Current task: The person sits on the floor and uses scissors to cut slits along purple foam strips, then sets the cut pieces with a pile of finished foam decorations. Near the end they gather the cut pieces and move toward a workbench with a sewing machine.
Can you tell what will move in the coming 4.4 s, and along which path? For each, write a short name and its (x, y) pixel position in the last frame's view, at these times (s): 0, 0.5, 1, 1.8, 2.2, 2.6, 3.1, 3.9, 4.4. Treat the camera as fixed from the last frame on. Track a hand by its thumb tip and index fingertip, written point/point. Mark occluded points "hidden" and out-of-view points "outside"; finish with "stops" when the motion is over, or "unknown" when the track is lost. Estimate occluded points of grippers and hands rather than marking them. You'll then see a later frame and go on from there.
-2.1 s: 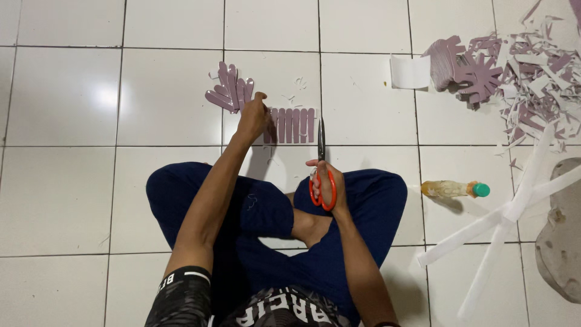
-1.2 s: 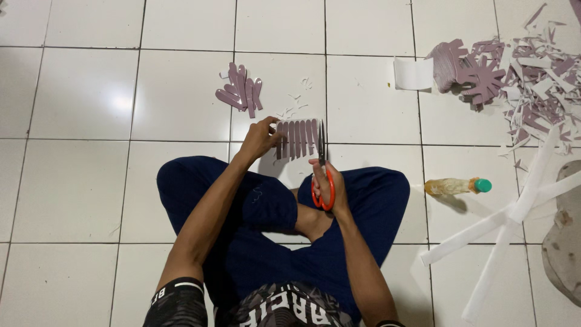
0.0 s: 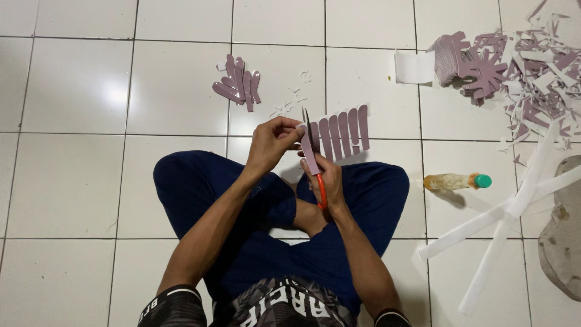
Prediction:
orange-handled scissors: (316, 164) (317, 163) (318, 164) (313, 158) (312, 162) (316, 161) (326, 157) (342, 161) (337, 161)
purple foam strip: hidden (299, 152) (290, 154) (282, 139) (281, 118) (280, 105) (241, 82) (247, 86) (247, 86)
left hand: (301, 130)/(301, 127) (302, 132)/(301, 127) (301, 137)/(302, 129) (300, 136)/(300, 126) (295, 132)/(288, 116) (289, 124)/(288, 112) (234, 78)/(222, 50) (261, 117)/(245, 94) (270, 112)/(265, 98)
right hand: (302, 161)/(300, 157) (305, 162)/(306, 152) (305, 162)/(305, 153) (303, 157)/(302, 143) (300, 160)/(298, 152) (304, 159)/(303, 167) (324, 150)/(311, 154) (337, 156)/(329, 157) (334, 153)/(324, 154)

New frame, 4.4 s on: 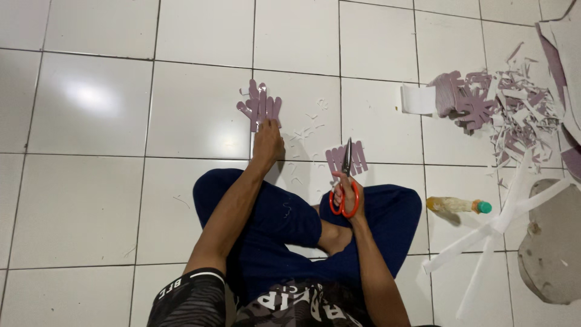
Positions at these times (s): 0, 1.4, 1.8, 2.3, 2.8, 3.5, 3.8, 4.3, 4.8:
orange-handled scissors: (346, 181) (313, 195) (321, 185) (339, 184) (339, 185) (335, 180) (331, 182) (329, 185) (333, 189)
sheet of joined purple strips: (346, 159) (320, 146) (339, 151) stops
purple foam strip: hidden hidden hidden (323, 174) (325, 185) (306, 167) (299, 149) (308, 127) (308, 128)
left hand: (281, 133)/(277, 119) (296, 145)/(293, 138) (313, 152)/(312, 142) (324, 155)/(322, 143) (332, 166)/(329, 156) (329, 161)/(325, 151) (322, 158)/(309, 140) (311, 147)/(307, 132) (314, 151)/(307, 134)
right hand: (343, 174)/(332, 174) (305, 194)/(304, 179) (309, 181)/(311, 176) (328, 181)/(327, 181) (330, 188)/(328, 173) (326, 178)/(318, 173) (323, 182)/(314, 178) (319, 185)/(315, 185) (327, 194)/(315, 182)

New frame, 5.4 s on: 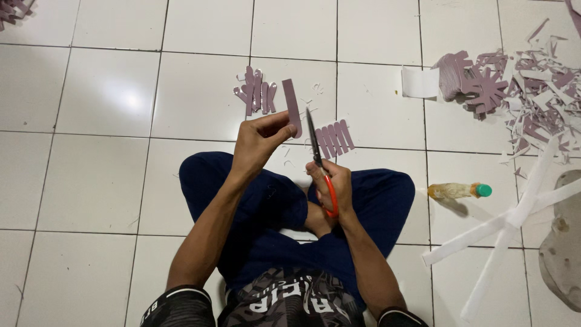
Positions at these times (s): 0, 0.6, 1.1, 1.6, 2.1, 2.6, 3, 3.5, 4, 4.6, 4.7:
orange-handled scissors: (320, 166) (339, 175) stops
purple foam strip: (291, 108) (272, 97) (262, 92) (261, 88) (265, 90) (265, 90) (265, 90) (265, 90) (266, 92) (272, 99) (273, 97)
left hand: (292, 128)/(292, 113) (243, 111)/(225, 101) (267, 121)/(265, 114) (270, 106)/(259, 102) (268, 104)/(263, 111) (263, 105)/(252, 106) (268, 104)/(264, 102) (259, 103)/(250, 95) (268, 104)/(261, 101) (286, 111)/(284, 104) (286, 116)/(286, 103)
right hand: (310, 165)/(309, 174) (341, 166)/(326, 173) (337, 164)/(326, 170) (336, 168)/(328, 170) (337, 169)/(329, 170) (333, 168)/(326, 170) stops

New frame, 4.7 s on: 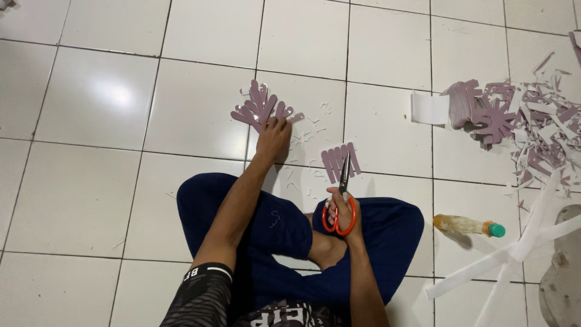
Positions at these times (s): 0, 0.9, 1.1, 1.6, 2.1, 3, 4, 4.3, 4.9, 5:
orange-handled scissors: (342, 196) (337, 192) (334, 192) (322, 202) (320, 207) (342, 197) (336, 195) (334, 195) stops
sheet of joined purple strips: (340, 162) (340, 162) (340, 162) (319, 148) (329, 156) (337, 166) stops
purple foam strip: (278, 112) (265, 112) (265, 112) hidden hidden hidden hidden hidden hidden hidden
purple foam strip: hidden hidden hidden hidden hidden (321, 183) (305, 170) (298, 166) (298, 156) (298, 151)
left hand: (289, 131)/(289, 117) (314, 155)/(314, 141) (323, 152)/(317, 144) (294, 141)/(293, 132) (302, 146)/(300, 139) (325, 164)/(324, 155) (322, 178)/(320, 151) (318, 161)/(317, 155) (319, 165)/(307, 147) (316, 164)/(305, 147)
right hand: (335, 191)/(327, 190) (330, 188)/(321, 189) (327, 187)/(320, 188) (312, 202)/(309, 192) (311, 206)/(314, 182) (329, 193)/(326, 193) (324, 193)/(319, 181) (324, 195)/(316, 177) (319, 192)/(314, 184) (319, 192)/(313, 185)

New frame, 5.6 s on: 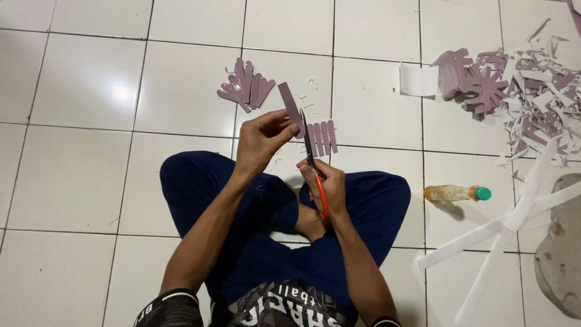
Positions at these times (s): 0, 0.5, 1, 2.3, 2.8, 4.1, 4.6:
orange-handled scissors: (313, 168) (315, 169) (327, 172) (306, 178) (313, 172) (321, 172) (317, 161)
sheet of joined purple strips: (321, 138) (321, 138) (321, 138) (302, 130) (321, 139) (329, 144) (329, 144)
purple foam strip: (291, 109) (289, 109) (253, 81) (253, 94) stops
purple foam strip: hidden hidden hidden hidden (306, 150) (293, 161) (289, 150)
left hand: (296, 129)/(292, 111) (293, 129)/(289, 111) (246, 75)/(232, 36) (284, 120)/(283, 113) (300, 130)/(300, 122) (297, 138)/(303, 129) (306, 143)/(304, 135)
right hand: (301, 166)/(299, 168) (301, 168)/(301, 173) (323, 165)/(313, 173) (297, 178)/(295, 169) (299, 167)/(302, 158) (309, 170)/(306, 166) (306, 158)/(304, 159)

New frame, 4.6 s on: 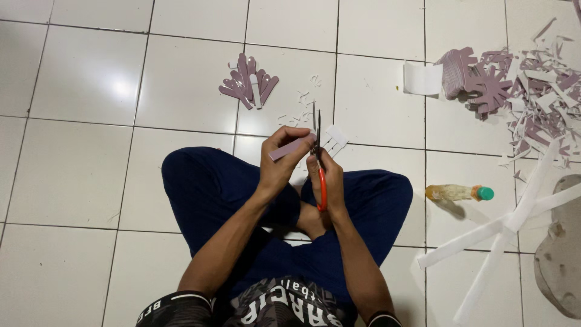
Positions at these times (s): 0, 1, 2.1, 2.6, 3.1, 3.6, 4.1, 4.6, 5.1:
orange-handled scissors: (320, 159) (312, 169) (341, 168) (338, 169) (306, 181) (310, 177) (318, 170) stops
sheet of joined purple strips: (333, 141) (333, 141) (333, 141) (338, 147) (295, 129) (305, 133) (322, 139) stops
purple foam strip: (291, 147) (294, 111) (245, 87) hidden hidden hidden hidden hidden hidden
purple foam strip: hidden hidden hidden hidden hidden hidden (309, 154) (303, 159) (290, 154)
left hand: (309, 141)/(307, 133) (295, 130)/(293, 118) (296, 120)/(291, 113) (337, 137)/(333, 128) (279, 121)/(279, 110) (288, 124)/(287, 116) (305, 134)/(305, 125) (307, 136)/(304, 130) (296, 135)/(299, 123)
right hand: (309, 156)/(307, 156) (300, 166)/(300, 172) (345, 160)/(326, 164) (340, 162)/(324, 163) (295, 179)/(296, 175) (297, 172)/(306, 157) (306, 169)/(304, 169) (305, 163)/(309, 158) (307, 165)/(305, 166)

